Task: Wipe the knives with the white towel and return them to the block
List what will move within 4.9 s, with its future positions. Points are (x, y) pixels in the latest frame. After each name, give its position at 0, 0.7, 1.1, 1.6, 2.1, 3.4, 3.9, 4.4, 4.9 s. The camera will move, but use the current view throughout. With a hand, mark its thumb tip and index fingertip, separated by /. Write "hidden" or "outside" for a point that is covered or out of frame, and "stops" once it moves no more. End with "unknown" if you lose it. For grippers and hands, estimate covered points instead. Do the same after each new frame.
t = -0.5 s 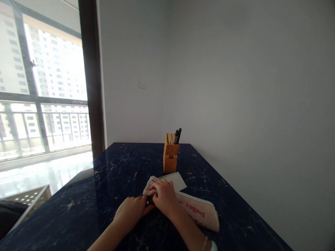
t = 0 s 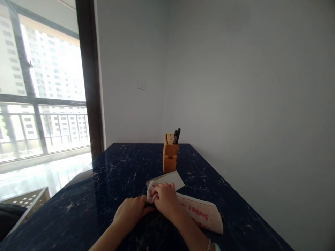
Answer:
white towel with red lettering: (192, 208) (192, 206) (181, 201) (181, 200) (188, 201) (184, 201) stops
right hand: (157, 196)/(154, 198) (163, 187)/(157, 184) (152, 193)/(145, 188) (154, 191)/(146, 186) (161, 186)/(154, 181) (157, 189)/(150, 184) stops

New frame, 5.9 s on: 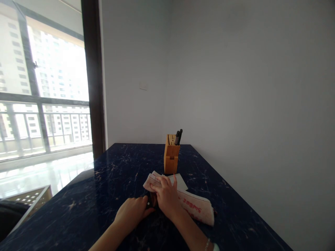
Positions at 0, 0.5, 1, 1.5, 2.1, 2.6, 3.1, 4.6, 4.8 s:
white towel with red lettering: (185, 202) (185, 202) (187, 202) (190, 209) (203, 210) (181, 194) (208, 200) (204, 207) (212, 210)
left hand: (153, 207)/(145, 206) (153, 207)/(145, 206) (153, 207)/(145, 205) (152, 207)/(146, 205) (154, 206)/(146, 205) (153, 206)/(146, 205) (154, 207)/(145, 206) (152, 205)/(144, 205) (147, 204)/(138, 204)
right hand: (157, 190)/(151, 185) (157, 190)/(150, 184) (158, 189)/(151, 182) (156, 196)/(154, 197) (169, 187)/(168, 188) (158, 189)/(151, 183) (180, 180)/(177, 177) (175, 184)/(171, 183) (183, 181)/(180, 179)

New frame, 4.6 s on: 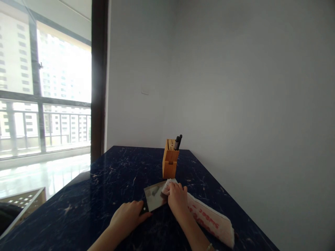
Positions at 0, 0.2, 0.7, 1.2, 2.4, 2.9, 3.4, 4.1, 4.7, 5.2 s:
cleaver with black handle: (153, 197) (151, 197) (128, 166) (113, 176) (132, 193) (132, 194) (134, 194) (131, 194) (128, 193) (143, 178)
white towel with red lettering: (202, 215) (210, 218) (209, 218) (206, 215) (200, 214) (189, 212) (195, 213) (193, 209) (209, 218) (209, 218)
left hand: (150, 211)/(142, 211) (144, 210)/(136, 210) (129, 181)/(123, 193) (140, 188)/(146, 186) (140, 189)/(135, 203) (145, 191)/(144, 208) (147, 191)/(145, 210) (144, 191)/(143, 208) (136, 191)/(137, 204) (145, 189)/(139, 210)
right hand: (173, 190)/(170, 189) (182, 187)/(179, 185) (174, 188)/(170, 189) (144, 203)/(147, 191) (168, 189)/(164, 187) (158, 196)/(152, 193) (166, 193)/(160, 191) (165, 192)/(156, 190) (161, 196)/(155, 181) (160, 185)/(159, 184)

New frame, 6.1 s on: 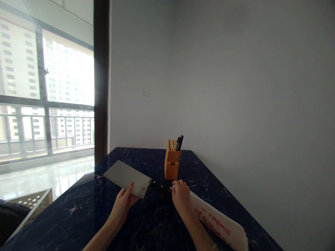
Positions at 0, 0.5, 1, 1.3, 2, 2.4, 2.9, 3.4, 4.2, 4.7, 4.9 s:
cleaver with black handle: (138, 182) (145, 185) (143, 187) (143, 185) (130, 180) (127, 175) (177, 141) (182, 130) (169, 139) stops
white towel with red lettering: (212, 219) (199, 211) (194, 209) (195, 209) (202, 210) (178, 202) stops
left hand: (135, 186)/(136, 182) (146, 191)/(145, 187) (145, 192)/(144, 189) (145, 191)/(144, 188) (128, 185)/(127, 183) (123, 183)/(124, 179) (139, 183)/(148, 189) (141, 189)/(146, 202) (142, 188)/(147, 202) stops
right hand: (175, 187)/(172, 186) (169, 185)/(165, 182) (164, 189)/(158, 187) (166, 190)/(161, 188) (170, 193)/(167, 193) (153, 187)/(159, 174) (190, 132)/(188, 131) (187, 115)/(187, 119) (169, 128)/(172, 131) (175, 141)/(177, 140) (176, 140)/(178, 140)

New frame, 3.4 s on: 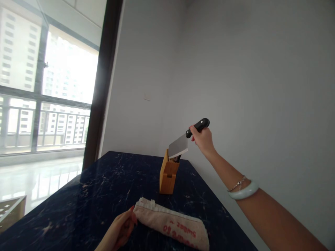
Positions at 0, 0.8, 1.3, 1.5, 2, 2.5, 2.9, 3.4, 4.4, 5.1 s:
cleaver with black handle: (183, 142) (168, 149) stops
white towel with red lettering: (172, 223) (172, 223) (172, 223) (172, 223) (172, 223) (172, 223) (172, 223) (174, 224) (200, 235) outside
santoku knife with steel bolster: (177, 157) (177, 157) (177, 157) (177, 157) (179, 148) (173, 163) (138, 200) (126, 185) (148, 219) (149, 217)
left hand: (132, 206)/(137, 222) (134, 205)/(138, 223) (135, 207)/(138, 223) (136, 207)/(139, 223) (136, 207)/(139, 223) (142, 212)/(148, 225) (141, 209)/(151, 205) (128, 201)/(132, 202) (140, 221)/(137, 237) (139, 231)/(139, 235)
right hand: (192, 127)/(190, 131) (169, 137)/(173, 141) (175, 152)/(177, 151) (175, 151)/(178, 151) (179, 141)/(181, 140) (190, 167)/(189, 166) (153, 212)/(152, 213) (155, 228)/(150, 211) (171, 210)/(168, 210) (151, 227)/(146, 225)

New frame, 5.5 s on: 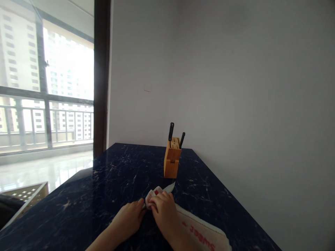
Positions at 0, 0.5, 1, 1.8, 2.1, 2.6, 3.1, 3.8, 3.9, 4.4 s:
white towel with red lettering: (191, 226) (200, 229) (201, 226) (189, 226) (194, 227) (192, 229) (194, 232) (206, 229) (210, 229) (197, 226)
right hand: (155, 204)/(151, 207) (165, 195)/(161, 195) (170, 193)/(164, 189) (154, 203)/(150, 203) (153, 204)/(150, 206) (154, 204)/(150, 207) (155, 205)/(149, 208) (175, 190)/(171, 190) (180, 188)/(176, 188) (158, 201)/(153, 204)

